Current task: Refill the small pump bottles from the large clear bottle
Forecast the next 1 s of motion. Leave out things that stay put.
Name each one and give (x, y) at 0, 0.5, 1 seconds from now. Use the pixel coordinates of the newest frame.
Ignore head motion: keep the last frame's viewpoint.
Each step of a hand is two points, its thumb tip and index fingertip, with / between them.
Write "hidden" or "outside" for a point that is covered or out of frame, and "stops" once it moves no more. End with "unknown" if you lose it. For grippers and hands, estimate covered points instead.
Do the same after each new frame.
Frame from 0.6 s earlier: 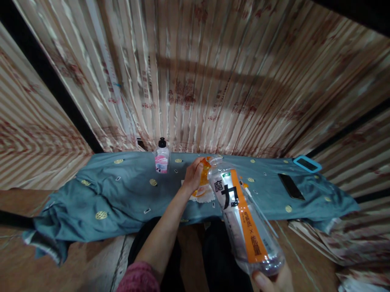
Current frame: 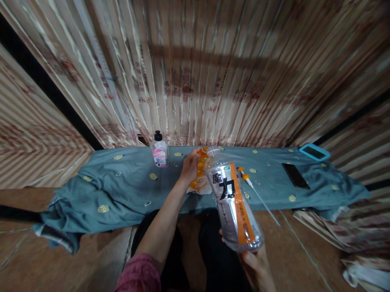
right hand: (246, 250)/(241, 218) (263, 255)/(239, 220) (265, 252)/(242, 214)

